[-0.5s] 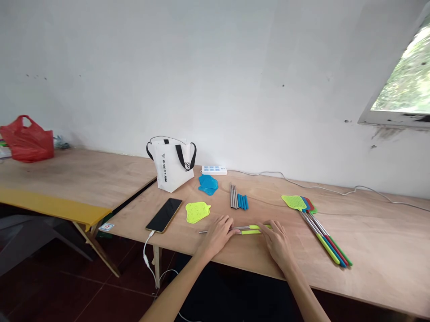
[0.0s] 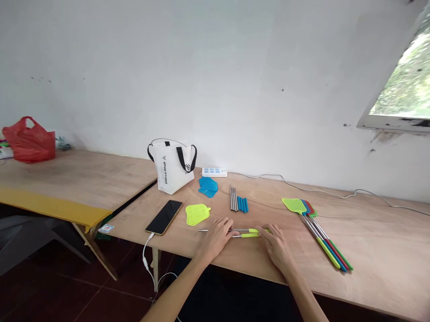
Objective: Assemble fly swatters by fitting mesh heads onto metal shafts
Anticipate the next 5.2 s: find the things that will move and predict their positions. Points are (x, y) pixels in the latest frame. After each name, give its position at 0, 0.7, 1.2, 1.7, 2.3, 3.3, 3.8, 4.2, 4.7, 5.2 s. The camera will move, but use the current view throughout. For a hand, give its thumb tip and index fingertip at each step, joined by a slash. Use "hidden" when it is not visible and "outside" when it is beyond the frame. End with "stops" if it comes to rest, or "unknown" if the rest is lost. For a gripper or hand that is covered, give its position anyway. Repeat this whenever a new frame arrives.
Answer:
metal shaft with lime-green grip: (232, 230) (233, 234) (236, 228) (234, 225) (235, 225) (235, 221) stops
metal shaft with lime-green grip: (233, 236) (231, 237) (235, 235) (234, 230) (234, 228) (235, 225) stops
left hand: (237, 232)/(232, 233) (243, 238)/(236, 237) (235, 229)/(236, 232) (230, 232)/(236, 232) (229, 228)/(233, 229) (230, 229)/(233, 226) (236, 234)/(233, 240) stops
right hand: (266, 236)/(252, 226) (252, 237)/(244, 230) (264, 234)/(253, 220) (258, 232)/(253, 225) (258, 232)/(254, 228) (263, 231)/(257, 230) (256, 236)/(248, 236) stops

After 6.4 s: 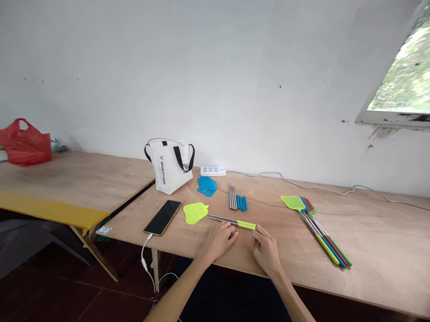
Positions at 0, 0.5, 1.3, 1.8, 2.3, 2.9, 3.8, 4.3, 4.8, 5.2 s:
metal shaft with lime-green grip: (234, 220) (233, 221) (238, 223) (241, 222) (251, 215) (245, 216) (246, 218) (255, 222) (273, 242) (274, 243)
metal shaft with lime-green grip: (232, 223) (231, 223) (237, 227) (241, 223) stops
lime-green mesh swatter head: (195, 212) (195, 212) (195, 212) (197, 210) (202, 202) (206, 202) (207, 203) (217, 205) (229, 218) (231, 220)
left hand: (236, 233)/(231, 240) (235, 232)/(234, 229) (226, 222)/(227, 220) (205, 214)/(202, 208) (194, 212)/(207, 200) (195, 213)/(210, 199) (197, 212)/(212, 205) (218, 215)/(219, 200) (228, 218)/(224, 202) (233, 222)/(226, 204)
right hand: (259, 244)/(256, 248) (253, 237)/(244, 226) (250, 233)/(249, 232) (257, 229)/(254, 230) (263, 223)/(262, 223) (261, 224)/(258, 224) (259, 225)/(256, 223) (259, 226)/(257, 225) (251, 232)/(246, 229) (251, 233)/(245, 230)

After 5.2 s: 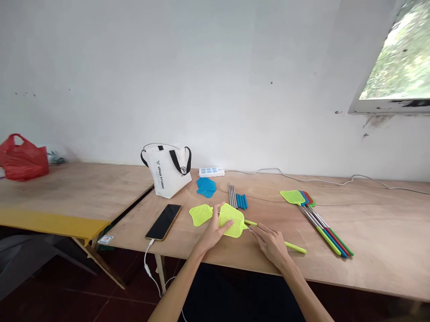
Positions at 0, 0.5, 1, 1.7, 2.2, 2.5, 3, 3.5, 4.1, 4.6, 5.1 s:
metal shaft with lime-green grip: (275, 239) (250, 235) stops
metal shaft with lime-green grip: (245, 222) (245, 222) (242, 219) (247, 208) (243, 214) (244, 213) (244, 213) (244, 216) (252, 226) (271, 236) (275, 237)
lime-green mesh swatter head: (231, 220) (208, 227) (210, 231) stops
lime-green mesh swatter head: (200, 215) (203, 212) (202, 214) (194, 201) (198, 203) (198, 203) (198, 203) (198, 204) (209, 210) (225, 218) (229, 222)
left hand: (234, 221)/(227, 204) (210, 219)/(204, 213) (201, 214)/(194, 210) (190, 195)/(192, 196) (195, 197)/(198, 195) (194, 196)/(198, 195) (192, 196)/(197, 195) (196, 198)/(198, 195) (209, 203)/(210, 201) (226, 211)/(226, 212) (232, 215)/(231, 216)
right hand: (253, 231)/(246, 228) (253, 227)/(250, 223) (260, 225)/(258, 227) (266, 221)/(263, 219) (263, 223)/(259, 223) (264, 223)/(260, 222) (265, 223)/(261, 222) (263, 223)/(259, 222) (253, 230)/(250, 226) (252, 231)/(247, 229) (258, 231)/(251, 233)

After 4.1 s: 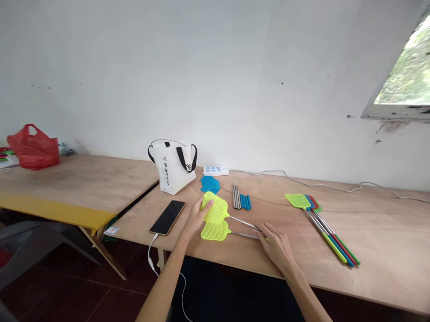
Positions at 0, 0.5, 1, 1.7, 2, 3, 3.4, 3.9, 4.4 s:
metal shaft with lime-green grip: (255, 237) (255, 237) (255, 237) (255, 237) (257, 237) (252, 228) stops
metal shaft with lime-green grip: (256, 227) (274, 238) (279, 240) (260, 227) (256, 227) (252, 220) stops
lime-green mesh swatter head: (214, 208) (230, 218) (233, 221) (217, 216) stops
left hand: (214, 201)/(215, 200) (231, 211)/(230, 212) (236, 214)/(235, 216) (220, 208)/(217, 215) (216, 211)/(213, 209) (212, 213)/(214, 208) stops
right hand: (257, 231)/(254, 227) (256, 232)/(251, 230) (262, 233)/(254, 234) (257, 230)/(255, 233) (260, 238)/(254, 237) (263, 230)/(258, 222) (278, 228)/(271, 223) stops

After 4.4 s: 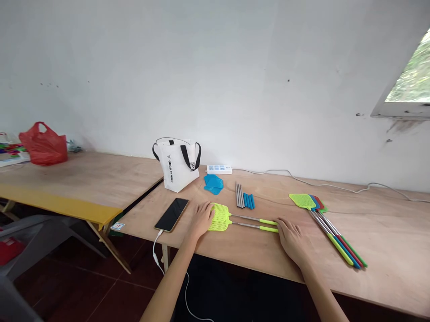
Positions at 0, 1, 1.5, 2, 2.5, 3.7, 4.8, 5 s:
left hand: (213, 211)/(215, 206) (213, 210)/(216, 206) (213, 211)/(215, 206) (213, 211)/(216, 206) (213, 210)/(216, 206) (213, 211)/(216, 206) (206, 213)/(215, 205) (206, 216)/(218, 206)
right hand: (280, 227)/(272, 222) (281, 228)/(272, 222) (281, 228)/(272, 222) (281, 228)/(272, 222) (281, 228)/(272, 222) (276, 226)/(273, 225) (269, 230)/(263, 225) (269, 230)/(262, 226)

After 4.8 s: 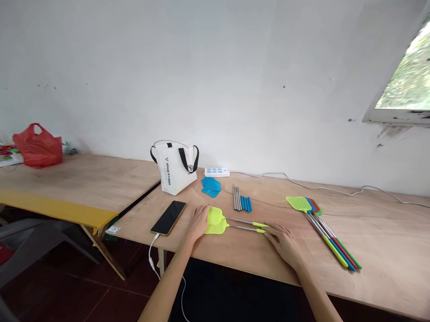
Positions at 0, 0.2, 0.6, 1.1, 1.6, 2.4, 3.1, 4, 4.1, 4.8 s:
metal shaft with lime-green grip: (250, 223) (250, 223) (250, 221) (250, 222) (256, 226) (275, 225) (280, 226) (267, 236) (272, 227) (283, 223)
lime-green mesh swatter head: (212, 216) (211, 216) (210, 216) (205, 217) (204, 220) (198, 218) (201, 218) (212, 224) (202, 218) (199, 209)
left hand: (204, 216)/(213, 208) (203, 219)/(216, 209) (209, 216)/(220, 213) (227, 218)/(226, 223) (233, 222)/(232, 228) (230, 221)/(227, 227) (232, 224)/(225, 227) (243, 232)/(235, 234) (234, 225)/(228, 229) (225, 213)/(220, 217)
right hand: (266, 233)/(260, 228) (266, 233)/(259, 229) (266, 232)/(257, 229) (265, 233)/(259, 231) (262, 229)/(260, 229) (289, 228)/(290, 228) (294, 231)/(293, 230) (260, 234)/(260, 238) (274, 231)/(273, 232) (301, 229)/(300, 227)

